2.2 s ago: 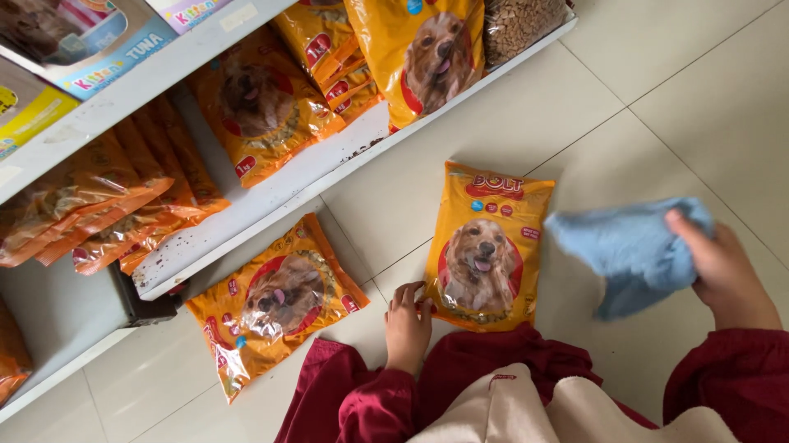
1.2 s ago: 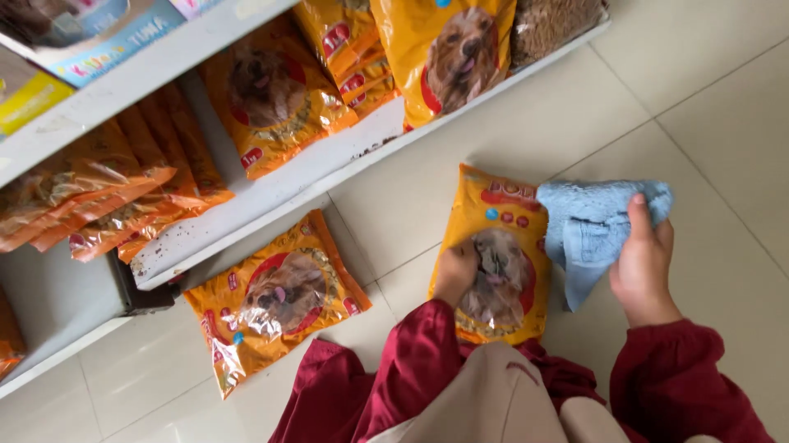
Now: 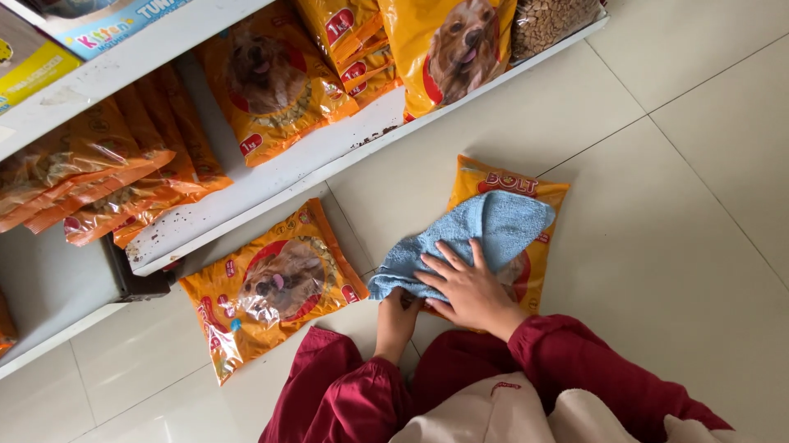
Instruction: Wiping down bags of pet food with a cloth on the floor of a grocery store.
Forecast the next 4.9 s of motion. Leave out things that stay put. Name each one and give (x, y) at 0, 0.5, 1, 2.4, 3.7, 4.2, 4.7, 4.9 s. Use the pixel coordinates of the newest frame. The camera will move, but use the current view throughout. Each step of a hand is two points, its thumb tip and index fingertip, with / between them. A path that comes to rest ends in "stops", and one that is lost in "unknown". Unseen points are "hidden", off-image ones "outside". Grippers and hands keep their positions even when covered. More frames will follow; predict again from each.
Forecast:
blue cloth: (469, 244) (481, 197) (491, 187) (481, 183) (485, 288) (459, 204) (464, 195) (462, 193)
orange Bolt dog food bag: (496, 244) (492, 250) (491, 253) (458, 266) (443, 266) (440, 254) (442, 248) (441, 247)
left hand: (421, 299)/(413, 296) (462, 304)/(457, 272) (479, 321)/(469, 278) (488, 330)/(462, 274) (453, 354)/(425, 283) (450, 330)/(426, 262) stops
right hand: (428, 299)/(416, 276) (446, 228)/(443, 203) (459, 212)/(453, 179) (450, 181)/(453, 168) (453, 315)/(454, 277) (419, 215)/(433, 174) (428, 196)/(443, 167) (430, 191)/(444, 162)

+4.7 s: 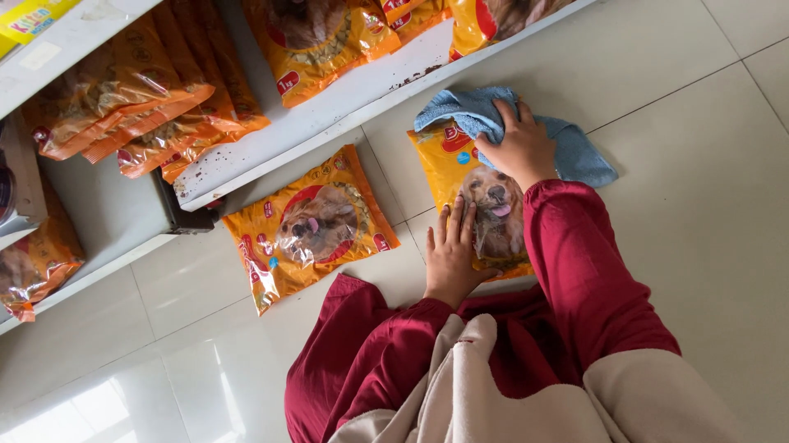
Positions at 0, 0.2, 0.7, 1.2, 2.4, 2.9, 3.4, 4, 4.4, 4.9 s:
blue cloth: (518, 135) (516, 133) (520, 157) (544, 229) (487, 185) (500, 235) (496, 247) (513, 253) (504, 251) (504, 254)
left hand: (495, 275)/(471, 202) (495, 274)/(472, 202) (493, 274)/(471, 203) (495, 275)/(470, 209) (495, 278)/(447, 234) (478, 292)/(452, 238) (477, 269)/(421, 242) (498, 287)/(450, 270) (479, 288)/(461, 281) (474, 287)/(464, 286)
right hand: (478, 136)/(496, 104) (480, 130)/(498, 99) (486, 184)/(498, 136) (510, 255)/(525, 214) (452, 239)/(434, 216) (458, 287)/(451, 251) (490, 270)/(532, 214) (496, 283)/(565, 216) (505, 273)/(558, 217) (527, 261)/(552, 234)

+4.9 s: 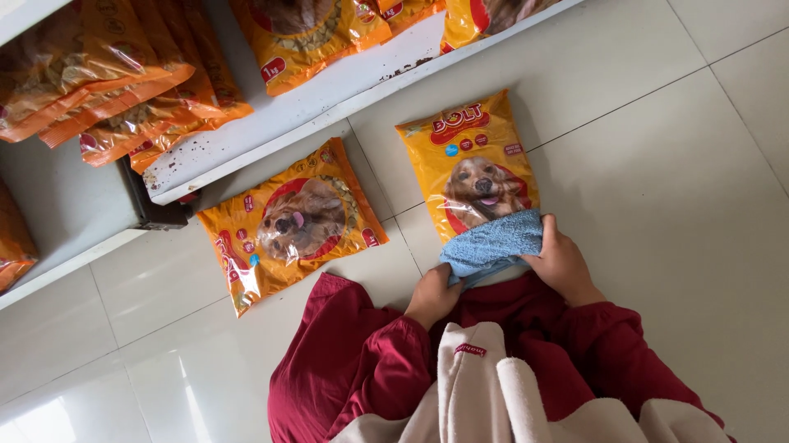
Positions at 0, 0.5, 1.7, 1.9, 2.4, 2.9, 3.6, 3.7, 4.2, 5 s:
blue cloth: (493, 247) (503, 243) (488, 221) (485, 221) (495, 205) (489, 211) (470, 160) (469, 159) (469, 178) (484, 164)
left hand: (463, 280)/(452, 279) (467, 273)/(448, 280) (434, 261)/(425, 211) (437, 265)/(416, 214) (461, 255)/(440, 201) (491, 274)/(473, 233) (493, 277)/(441, 242) (492, 278)/(443, 241) unknown
right hand: (515, 255)/(540, 228) (524, 254)/(544, 215) (472, 262)/(480, 222) (500, 236)/(496, 230) (542, 152)/(585, 99) (468, 208)/(498, 159) (442, 145)/(493, 94) (438, 145)/(475, 100) (418, 177)/(403, 151) (481, 138)/(507, 100)

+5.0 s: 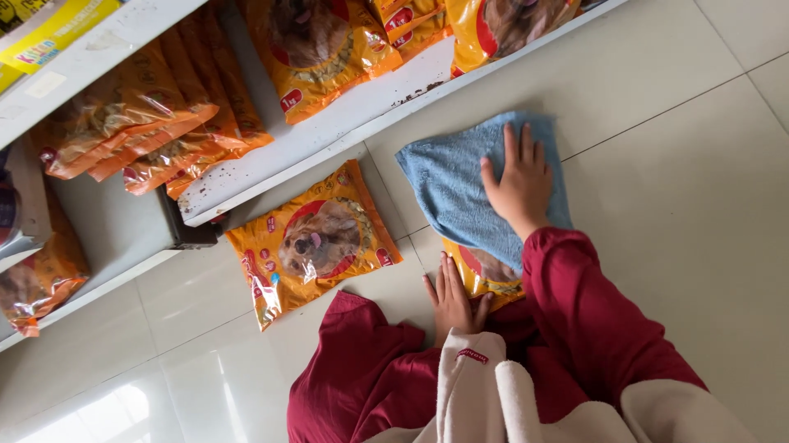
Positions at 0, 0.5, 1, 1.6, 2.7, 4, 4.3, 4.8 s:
blue cloth: (487, 188) (493, 230) (504, 243) (513, 249) (510, 253) (503, 242) (500, 224) (497, 215)
orange Bolt dog food bag: (483, 215) (491, 221) (495, 221) (497, 216) (497, 219) (496, 223) (498, 220) (496, 216)
left hand: (496, 294)/(450, 259) (489, 295)/(445, 260) (493, 287)/(455, 259) (503, 294)/(461, 269) (493, 287)/(462, 253) (508, 293)/(477, 256) (509, 296)/(481, 257) (511, 299)/(486, 260)
right hand: (483, 163)/(508, 126) (470, 232)/(486, 185) (476, 247)/(486, 205) (484, 256)/(496, 212) (505, 242)/(550, 196) (485, 233)/(513, 183) (488, 204)/(514, 149) (478, 184)/(520, 131)

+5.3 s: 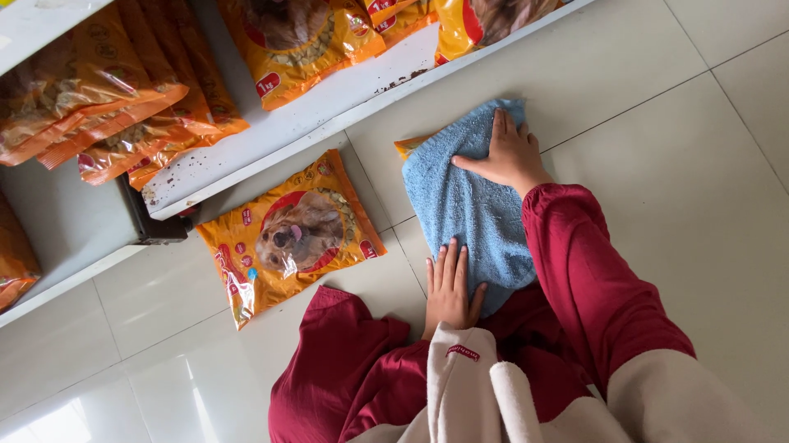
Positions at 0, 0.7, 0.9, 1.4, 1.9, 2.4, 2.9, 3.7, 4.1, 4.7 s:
blue cloth: (475, 203) (476, 203) (481, 209) (505, 242) (505, 254) (495, 243) (503, 243) (477, 241) (482, 235) (483, 235)
left hand: (487, 285)/(465, 248) (489, 284)/(466, 247) (490, 283)/(466, 247) (490, 284)/(469, 248) (475, 283)/(470, 251) (478, 287)/(469, 246) (474, 289)/(472, 249) (449, 284)/(414, 256) (463, 287)/(421, 256) (458, 282)/(426, 258)
right hand: (450, 157)/(499, 111) (465, 156)/(505, 120) (477, 170)/(515, 132) (503, 237)/(543, 214) (511, 289)/(541, 261) (530, 268)/(547, 239) (558, 266)/(558, 256) (469, 298)/(465, 260) (485, 275)/(522, 220) (497, 266)/(522, 229)

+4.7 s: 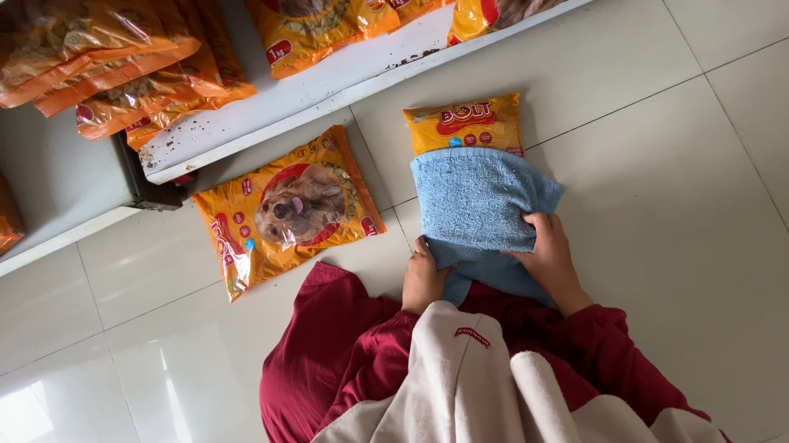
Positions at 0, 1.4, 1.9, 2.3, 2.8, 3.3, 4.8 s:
blue cloth: (485, 221) (467, 154) (464, 154) (470, 173) (484, 188) (488, 192) (457, 256)
orange Bolt dog food bag: (472, 186) (472, 193) (473, 195) (472, 193) (482, 196) (481, 193) (456, 198)
left hand: (455, 268)/(425, 242) (459, 174)/(435, 136) (453, 182)/(425, 131) (459, 195)/(446, 154) (494, 239)/(451, 171) (502, 243)/(462, 192) (391, 220)/(429, 199)
right hand: (497, 252)/(524, 218) (458, 161)/(494, 101) (448, 156)/(436, 120) (464, 187)/(463, 150) (483, 210)/(521, 161) (500, 230)/(544, 210) (488, 283)/(485, 275)

